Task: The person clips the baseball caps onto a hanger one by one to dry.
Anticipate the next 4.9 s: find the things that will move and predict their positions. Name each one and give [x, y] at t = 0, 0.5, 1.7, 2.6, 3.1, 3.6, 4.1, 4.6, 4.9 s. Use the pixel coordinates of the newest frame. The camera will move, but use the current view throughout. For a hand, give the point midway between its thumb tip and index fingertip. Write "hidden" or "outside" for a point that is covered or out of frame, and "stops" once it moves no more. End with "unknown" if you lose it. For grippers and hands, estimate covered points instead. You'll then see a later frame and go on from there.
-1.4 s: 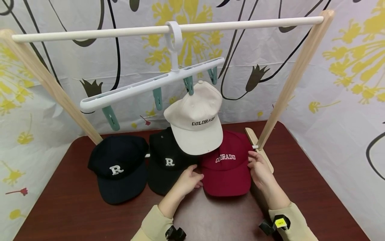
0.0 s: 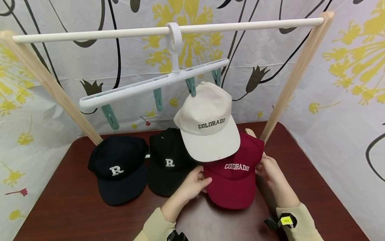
red Colorado baseball cap: [234, 172] [240, 174] [243, 168] [237, 160] [237, 162] [239, 163] [239, 163] [233, 158] [226, 156]
left hand: [214, 175] [220, 179] [224, 176] [216, 170] [214, 172] [212, 176] [211, 174] [204, 165] [196, 163]
right hand: [259, 159] [266, 160] [268, 159] [262, 159] unknown

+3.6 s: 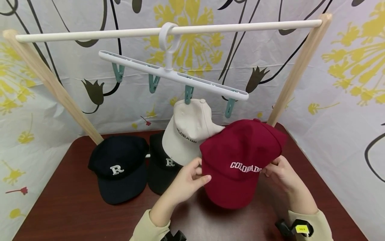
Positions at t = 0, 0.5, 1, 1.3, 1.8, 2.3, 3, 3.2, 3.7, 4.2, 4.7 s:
red Colorado baseball cap: [239, 163] [238, 162] [233, 158] [226, 156] [212, 153] [204, 153] [191, 152] [189, 152] [182, 151] [177, 151] [169, 148]
left hand: [212, 175] [211, 173] [204, 165] [196, 162] [184, 159] [178, 159] [166, 159] [163, 159] [158, 156] [153, 155] [145, 154]
right hand: [269, 169] [271, 169] [262, 164] [253, 158] [240, 154] [232, 152] [219, 152] [217, 151] [210, 151] [205, 153] [206, 149]

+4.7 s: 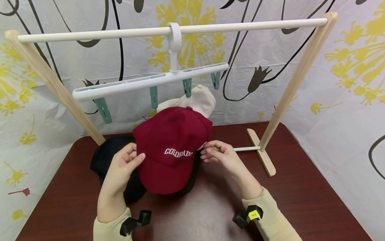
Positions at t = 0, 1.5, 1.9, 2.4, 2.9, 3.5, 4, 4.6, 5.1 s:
red Colorado baseball cap: [171, 149] [158, 147] [155, 147] [151, 147] [148, 148] stops
left hand: [148, 155] [135, 154] [132, 154] [128, 154] stops
right hand: [208, 149] [196, 114] [184, 103] [170, 96] [161, 90] [155, 85] [153, 84] [153, 88] [155, 90]

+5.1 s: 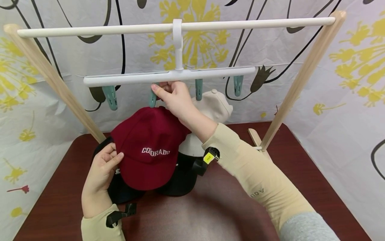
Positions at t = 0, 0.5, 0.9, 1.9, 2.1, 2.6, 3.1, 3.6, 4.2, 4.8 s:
red Colorado baseball cap: [150, 148] [149, 146] [147, 146] [143, 144] [143, 144] [144, 144] [146, 142] [151, 141] [164, 137] [164, 137]
left hand: [126, 153] [126, 151] [123, 146] [119, 142] [119, 143] [121, 143] [125, 141] [131, 140] stops
right hand: [157, 88] [157, 90] [157, 92] [156, 93] [157, 93] [158, 93] [159, 95] [159, 96] [162, 97] [167, 101]

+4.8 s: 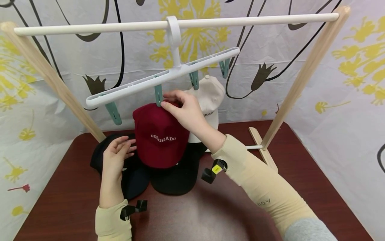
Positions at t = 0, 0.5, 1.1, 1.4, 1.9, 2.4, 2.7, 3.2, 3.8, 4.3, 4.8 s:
black baseball cap with white R: [176, 173] [176, 173] [176, 173] [176, 173] [176, 173] [176, 173] [176, 173] [176, 173] [180, 178] [181, 181] [183, 182]
left hand: [132, 139] [133, 140] [131, 142] [132, 147] [138, 154] [146, 162] [150, 168] [153, 170] [153, 171] [156, 173] [159, 175]
right hand: [166, 99] [172, 102] [185, 106] [198, 110] [210, 132] [208, 151] [206, 159] [202, 166] [203, 167] [207, 166] [208, 167]

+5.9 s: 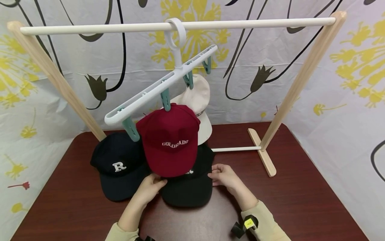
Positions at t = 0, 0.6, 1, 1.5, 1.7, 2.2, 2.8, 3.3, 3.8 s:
black baseball cap with white R: [191, 181] [200, 180] [207, 178] [214, 176] [217, 175] [225, 172] [226, 171] [227, 167] [229, 164]
left hand: [168, 179] [178, 182] [186, 183] [194, 183] [197, 183] [208, 182] [209, 179] [209, 174] [210, 173]
right hand: [212, 173] [222, 174] [230, 175] [237, 175] [240, 176] [250, 176] [252, 175] [254, 170] [256, 168]

